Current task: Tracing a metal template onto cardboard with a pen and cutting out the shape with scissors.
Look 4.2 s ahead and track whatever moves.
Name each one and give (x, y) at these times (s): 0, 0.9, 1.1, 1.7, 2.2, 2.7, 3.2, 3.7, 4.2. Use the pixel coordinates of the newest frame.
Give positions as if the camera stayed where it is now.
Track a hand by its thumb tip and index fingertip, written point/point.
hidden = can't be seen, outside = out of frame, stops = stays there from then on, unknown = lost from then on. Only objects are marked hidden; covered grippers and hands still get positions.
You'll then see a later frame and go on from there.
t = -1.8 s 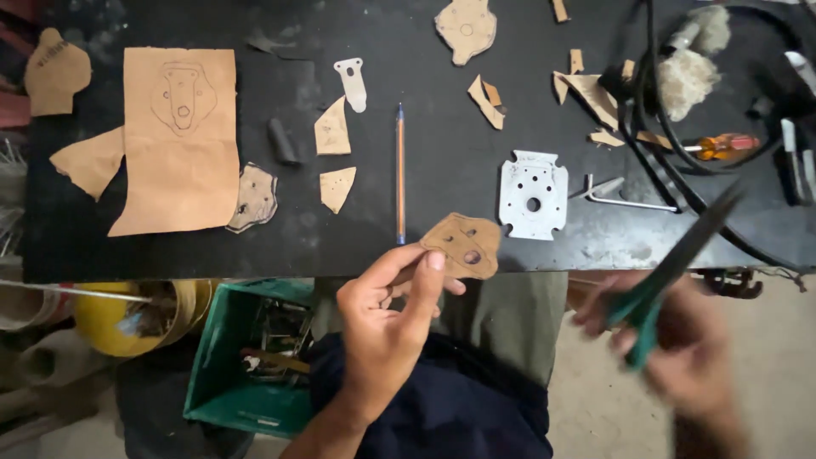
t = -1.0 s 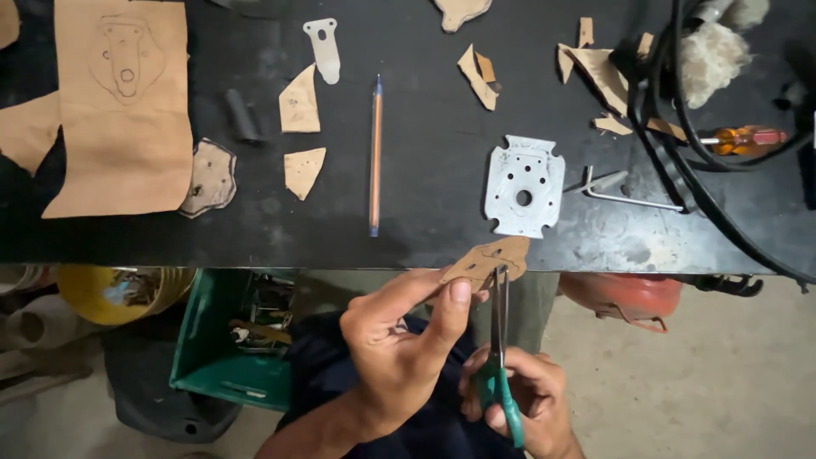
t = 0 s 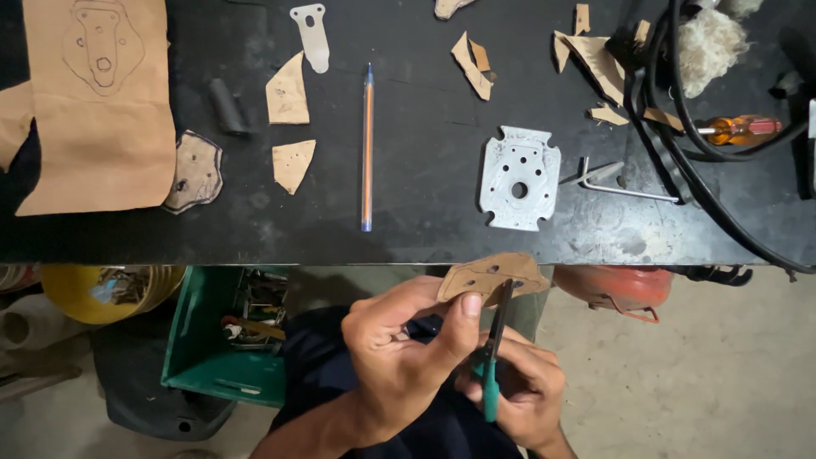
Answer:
green-handled scissors: (492, 349) (489, 352) (493, 357) (500, 363) (501, 365) (507, 374) (502, 368) (509, 371) (506, 362)
brown cardboard cutout with punched holes: (496, 277) (489, 268) (481, 270) (487, 284) (486, 287) (473, 295) (468, 290) (462, 277) (472, 274)
left hand: (473, 297)/(477, 298) (465, 290)/(470, 289) (451, 286)/(459, 287) (467, 297)/(458, 309) (466, 297)/(456, 306) (450, 303)/(434, 311) (449, 296)/(436, 304) (437, 280)/(435, 286) (448, 280)/(450, 300)
right hand: (463, 387)/(468, 342) (465, 392)/(461, 356) (473, 404)/(464, 366) (478, 412)/(469, 370) (486, 421)/(470, 380) (510, 427)/(480, 403) (482, 410)/(489, 371) (502, 424)/(493, 386) (491, 406)/(489, 372)

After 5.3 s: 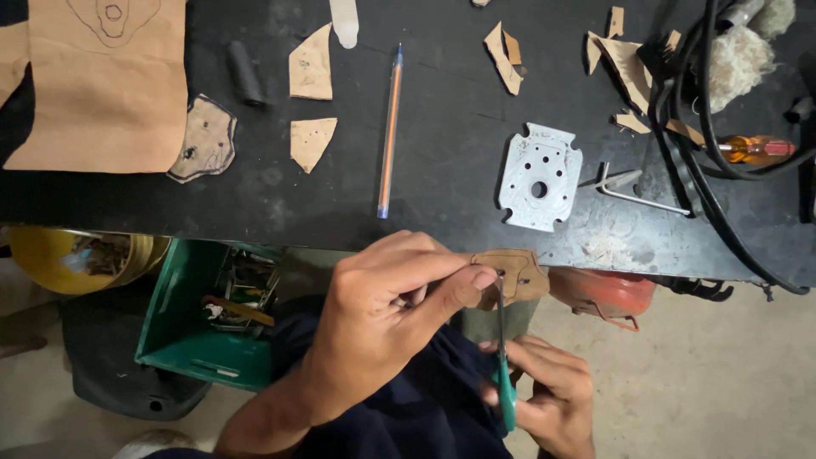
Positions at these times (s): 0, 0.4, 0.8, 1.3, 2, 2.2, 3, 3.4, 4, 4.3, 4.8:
left hand: (484, 281)/(479, 284) (484, 276)/(481, 279) (485, 275)/(483, 277) (484, 275)/(478, 275) (483, 272)/(479, 278) (483, 272)/(479, 278) (486, 272)/(479, 281) (488, 279)/(482, 280) (480, 274)/(469, 266) (487, 279)/(479, 276) (486, 277)/(484, 286)
right hand: (475, 390)/(486, 345) (475, 389)/(483, 346) (474, 390)/(483, 344) (469, 386)/(479, 344) (468, 386)/(475, 345) (467, 388)/(476, 346) (470, 389)/(480, 344) (476, 401)/(477, 358) (488, 402)/(466, 348) (473, 394)/(463, 350) (463, 384)/(469, 342)

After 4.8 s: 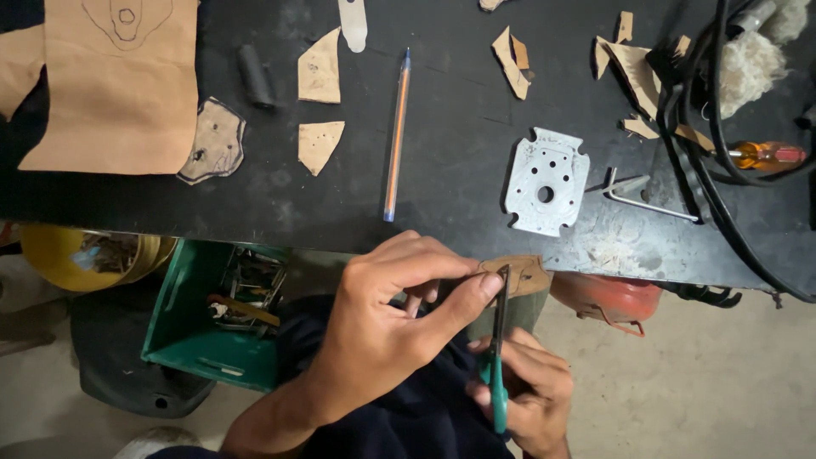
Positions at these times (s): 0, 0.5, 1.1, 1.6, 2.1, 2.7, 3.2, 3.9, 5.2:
green-handled scissors: (497, 349) (497, 353) (648, 362) (630, 264) (644, 278) (595, 354) (629, 307) (645, 291) (520, 383)
brown cardboard cutout with punched holes: (514, 275) (506, 270) (511, 292) (530, 299) (533, 295) (505, 264) (502, 267) (508, 314) (532, 282)
left hand: (493, 281)/(490, 289) (491, 280)/(489, 288) (494, 286)/(478, 299) (515, 314)/(506, 310) (518, 315)/(506, 308) (483, 271)/(470, 263) (498, 289)/(460, 283) (527, 329)/(488, 328) (489, 286)/(492, 267)
right hand: (468, 387)/(474, 345) (473, 391)/(470, 351) (551, 370)/(598, 325) (537, 323)/(553, 274) (538, 316)/(567, 277) (574, 419)/(527, 332) (552, 339)/(558, 287) (543, 305)/(573, 280) (518, 437)/(475, 393)

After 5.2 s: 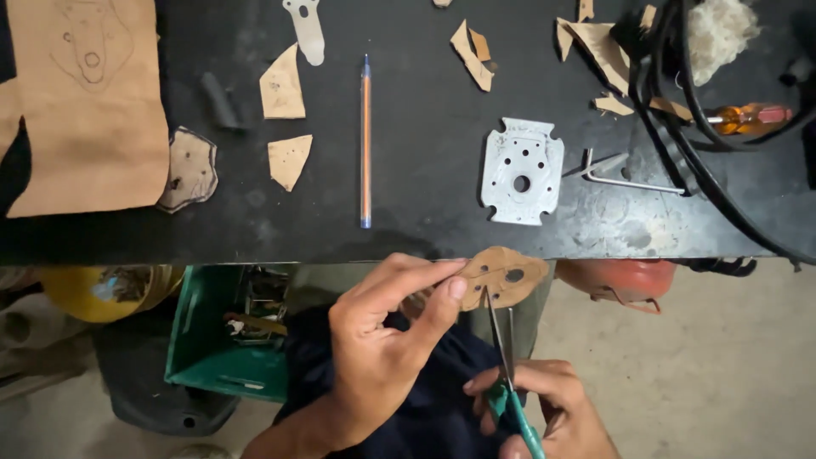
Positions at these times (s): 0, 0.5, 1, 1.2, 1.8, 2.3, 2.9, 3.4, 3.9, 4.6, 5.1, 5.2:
green-handled scissors: (507, 377) (507, 379) (503, 368) (500, 365) (500, 362) (495, 377) (606, 282) (612, 298) (619, 303) (524, 386) (522, 383) (522, 378)
brown cardboard cutout with punched holes: (501, 277) (500, 280) (507, 290) (510, 297) (510, 297) (504, 288) (483, 310) (489, 298) (477, 292) (458, 279) (483, 300) (485, 297)
left hand: (458, 285)/(463, 266) (459, 294)/(466, 274) (463, 294)/(468, 281) (463, 300)/(471, 285) (464, 301)/(468, 282) (461, 296)/(466, 276) (474, 299)/(478, 269) (483, 311)/(477, 282) (475, 300)/(456, 277) (453, 292)/(442, 268) (462, 300)/(459, 280) (467, 307)/(462, 284)
right hand: (502, 433)/(467, 391) (501, 440)/(469, 397) (472, 414)/(479, 375) (467, 408)/(477, 371) (465, 396)/(479, 368) (470, 418)/(460, 369) (507, 311)/(536, 289) (507, 307)/(543, 294) (538, 325)/(537, 292) (522, 438)/(505, 406) (533, 442)/(496, 395) (532, 437)/(495, 388)

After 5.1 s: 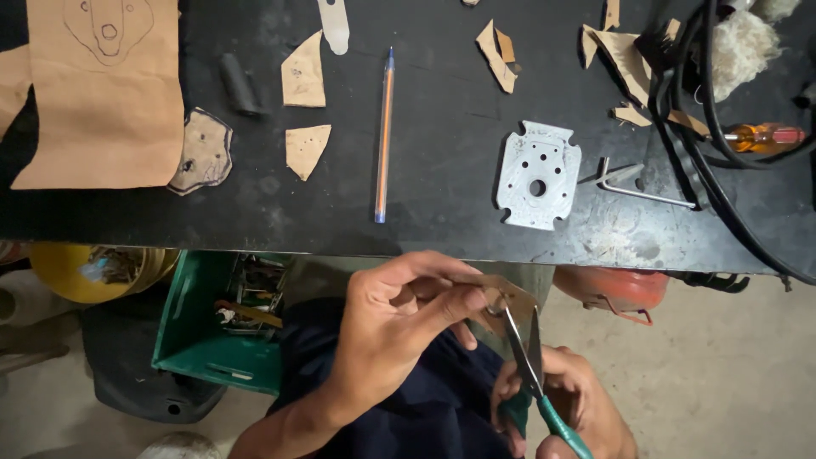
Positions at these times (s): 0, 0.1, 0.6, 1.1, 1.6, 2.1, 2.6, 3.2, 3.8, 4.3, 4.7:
green-handled scissors: (534, 385) (534, 380) (539, 373) (545, 382) (530, 379) (526, 373) (522, 371) (521, 364) (540, 412) (634, 290) (632, 299)
brown cardboard cutout with punched holes: (502, 300) (505, 297) (514, 306) (511, 308) (514, 301) (514, 298) (512, 300) (512, 301) (484, 280) (511, 313) (515, 293)
small rectangular cardboard scrap: hidden hidden hidden hidden hidden hidden hidden hidden (485, 285) (510, 320) (511, 313)
left hand: (482, 299)/(479, 278) (487, 306)/(481, 283) (495, 315)/(494, 295) (494, 310)/(488, 294) (494, 303)/(489, 290) (497, 302)/(494, 287) (497, 304)/(494, 289) (499, 305)/(496, 293) (466, 279)/(467, 263) (503, 315)/(490, 270) (526, 324)/(528, 293)
right hand: (548, 444)/(505, 395) (547, 439)/(504, 388) (557, 439)/(512, 385) (598, 438)/(509, 400) (544, 443)/(499, 390) (538, 441)/(500, 385) (523, 442)/(499, 389) (522, 441)/(496, 381) (519, 458)/(496, 427) (526, 316)/(559, 298) (525, 306)/(557, 297)

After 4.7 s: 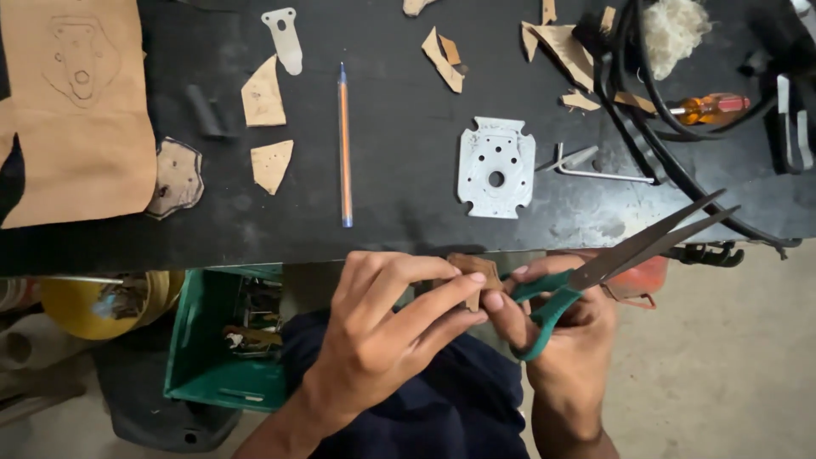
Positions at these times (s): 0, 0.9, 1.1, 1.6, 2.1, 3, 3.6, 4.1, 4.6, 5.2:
green-handled scissors: (587, 275) (575, 280) (567, 277) (593, 254) (624, 261) (559, 327) (482, 363) (481, 355) stops
brown cardboard cutout with punched holes: (473, 280) (466, 286) (457, 300) (478, 282) (495, 272) (439, 252) (455, 264) (465, 272) stops
small rectangular cardboard scrap: (473, 301) hidden hidden (414, 155) stops
left hand: (480, 308)/(477, 278) (467, 291)/(461, 281) (436, 269)/(432, 263) (438, 264)/(437, 223) (483, 318)/(475, 290) (408, 263)/(421, 255) (425, 277)/(425, 263) (430, 277)/(430, 273) (430, 280)/(430, 282) (430, 280)/(430, 282)
right hand: (488, 294)/(519, 282) (480, 297)/(511, 286) (477, 298)/(504, 287) (502, 278)/(527, 263) (524, 265)/(554, 256) (514, 391)/(504, 333) (468, 428)/(490, 388) (455, 404)/(495, 379) (448, 394)/(486, 367) (447, 395)/(486, 367)

